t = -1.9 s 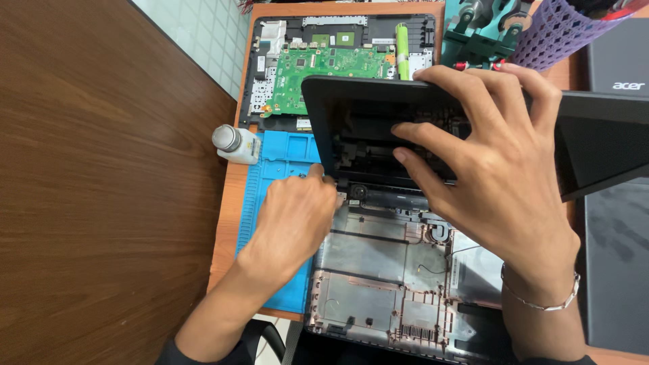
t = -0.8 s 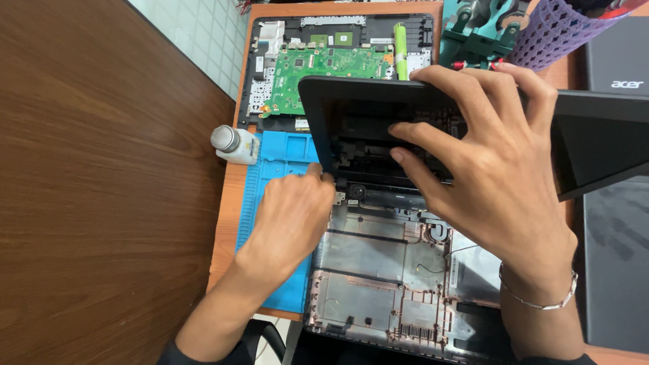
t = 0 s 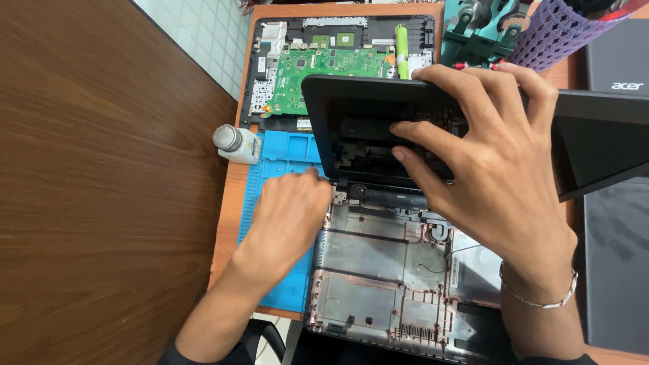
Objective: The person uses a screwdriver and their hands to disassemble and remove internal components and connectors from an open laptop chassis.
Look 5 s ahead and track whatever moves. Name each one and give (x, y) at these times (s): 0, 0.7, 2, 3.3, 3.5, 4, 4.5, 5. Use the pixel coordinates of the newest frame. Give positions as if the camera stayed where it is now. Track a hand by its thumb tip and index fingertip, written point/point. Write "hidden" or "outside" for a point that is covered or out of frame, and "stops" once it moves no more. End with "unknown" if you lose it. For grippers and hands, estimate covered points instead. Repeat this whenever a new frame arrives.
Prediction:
green precision screwdriver: hidden hidden hidden (282, 209) (292, 200) (285, 208) (278, 216) (277, 215)
black laptop screen: (477, 136) (478, 136) (477, 137) (461, 134) stops
left hand: (310, 198)/(310, 204) (304, 198)/(307, 199) (315, 204)/(325, 192) (273, 222)/(283, 200) (274, 228)/(290, 195) (274, 228)/(290, 191) (272, 229)/(279, 194) (272, 228)/(281, 194)
right hand: (401, 155)/(404, 131) (401, 153)/(406, 130) (402, 155)/(405, 131) (404, 148)/(403, 128) (404, 146)/(403, 124) (406, 139)/(421, 123) (417, 136)/(427, 98) (407, 132)/(419, 72)

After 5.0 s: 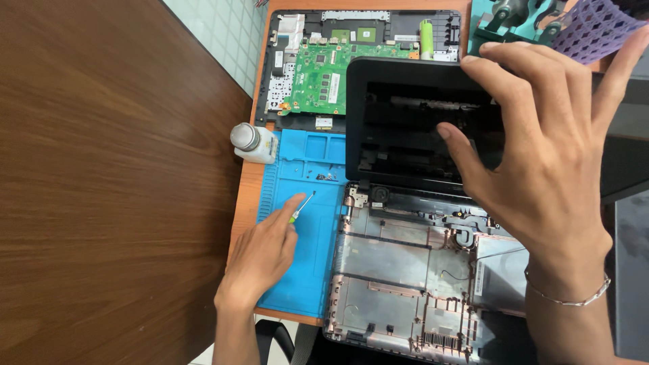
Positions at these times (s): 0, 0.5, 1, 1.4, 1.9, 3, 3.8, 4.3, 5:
green precision screwdriver: (296, 215) (294, 217) (291, 219) (288, 185) (305, 176) (298, 181) (277, 180) (276, 177) (278, 170)
left hand: (291, 228)/(300, 193) (291, 231)/(305, 193) (289, 228)/(290, 198) (282, 193)/(285, 180) (315, 180)/(312, 166) (308, 186)/(308, 180) (283, 184)/(287, 167) (280, 177)/(267, 170) (280, 169)/(278, 163)
right hand: (449, 132)/(471, 67) (350, 226)/(352, 206) (328, 237)/(325, 190) (328, 237)/(330, 193) (329, 237)/(331, 194) (330, 236)/(331, 194) (329, 234)/(333, 190) (329, 235)/(332, 191) (329, 237)/(337, 189)

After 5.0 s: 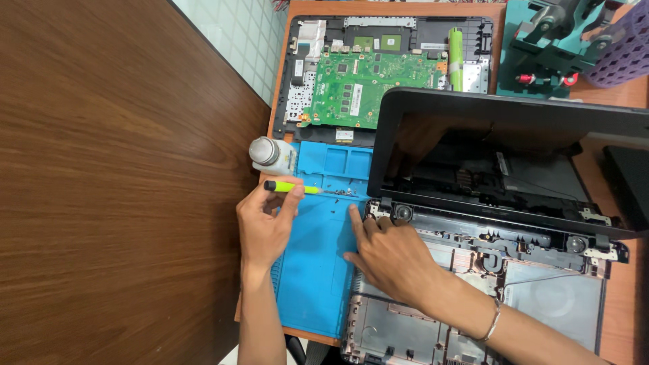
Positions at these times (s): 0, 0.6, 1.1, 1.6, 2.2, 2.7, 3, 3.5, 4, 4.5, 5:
green precision screwdriver: (299, 189) (299, 189) (292, 199) (292, 201) (293, 209) (299, 211) (319, 214) (353, 215) (361, 215) (362, 216) (373, 221)
left hand: (302, 188)/(299, 181) (300, 188)/(299, 181) (283, 191)/(288, 191) (284, 193)/(289, 193) (296, 209)/(293, 202) (304, 208)/(300, 206) (328, 213)/(322, 211) (366, 218)/(358, 211) (372, 218)/(366, 212) (374, 219)/(368, 214) (390, 228)/(379, 218)
right hand: (349, 258)/(359, 208) (350, 257)/(358, 207) (350, 229)/(352, 210) (350, 227)/(354, 219) (351, 228)/(356, 222) (369, 237)/(374, 216) (422, 243)/(408, 226) (432, 249)/(417, 239) (442, 256)/(413, 238) (441, 254)/(422, 245) (440, 257)/(408, 237)

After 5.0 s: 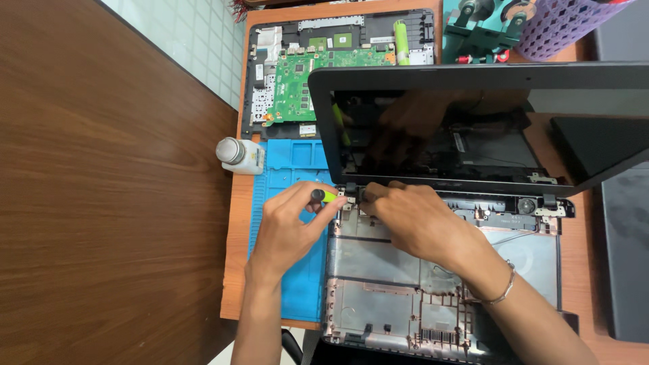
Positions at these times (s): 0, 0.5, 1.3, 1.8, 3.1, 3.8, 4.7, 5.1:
green precision screwdriver: (328, 197) (339, 203) hidden hidden hidden hidden hidden hidden
left hand: (343, 201)/(332, 194) (336, 206)/(329, 202) (329, 209)/(334, 204) (335, 209)/(338, 204) (330, 211)/(335, 205) (337, 204)/(329, 202) (323, 210)/(331, 201) (329, 209)/(334, 201)
right hand: (398, 226)/(368, 212) (400, 224)/(366, 209) (406, 228)/(387, 216) (406, 226)/(380, 212) (404, 225)/(387, 212) (403, 225)/(383, 214) (399, 221)/(369, 210) (399, 222)/(377, 210)

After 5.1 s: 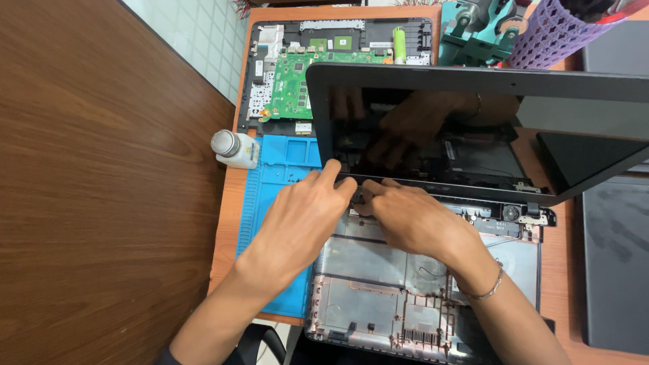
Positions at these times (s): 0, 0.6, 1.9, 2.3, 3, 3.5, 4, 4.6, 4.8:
left hand: (324, 205)/(330, 198) (321, 200)/(326, 194) (317, 198)/(323, 194) (316, 202)/(324, 197) (307, 200)/(313, 197) (308, 202)/(315, 199) (310, 201)/(317, 197) (321, 199)/(313, 198) (321, 207)/(328, 196)
right hand: (394, 223)/(372, 210) (393, 224)/(365, 210) (394, 225)/(362, 209) (392, 225)/(358, 207) (395, 225)/(360, 205) (397, 225)/(360, 205) (396, 224)/(356, 204) (389, 221)/(346, 203) (388, 226)/(347, 205)

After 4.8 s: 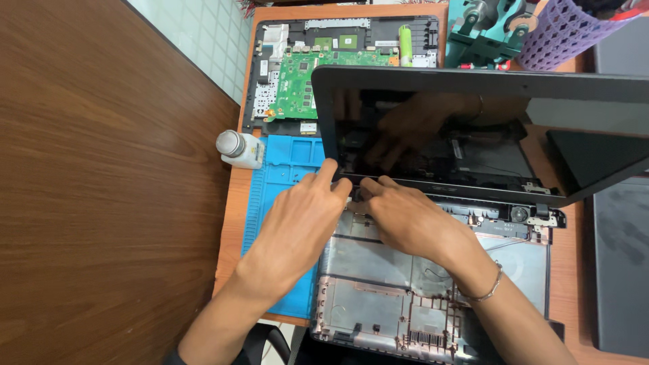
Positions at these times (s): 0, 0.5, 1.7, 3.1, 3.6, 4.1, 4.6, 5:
left hand: (321, 207)/(329, 197) (323, 207)/(328, 200) (319, 203)/(323, 201) (326, 206)/(334, 195) (316, 207)/(321, 198) (340, 197)/(323, 194) (340, 202)/(323, 196) (333, 201)/(323, 194)
right hand: (389, 226)/(347, 205) (389, 226)/(350, 205) (387, 224)/(354, 205) (390, 229)/(374, 216) (388, 224)/(360, 209) (389, 225)/(363, 209) (392, 228)/(377, 215) (390, 228)/(380, 216)

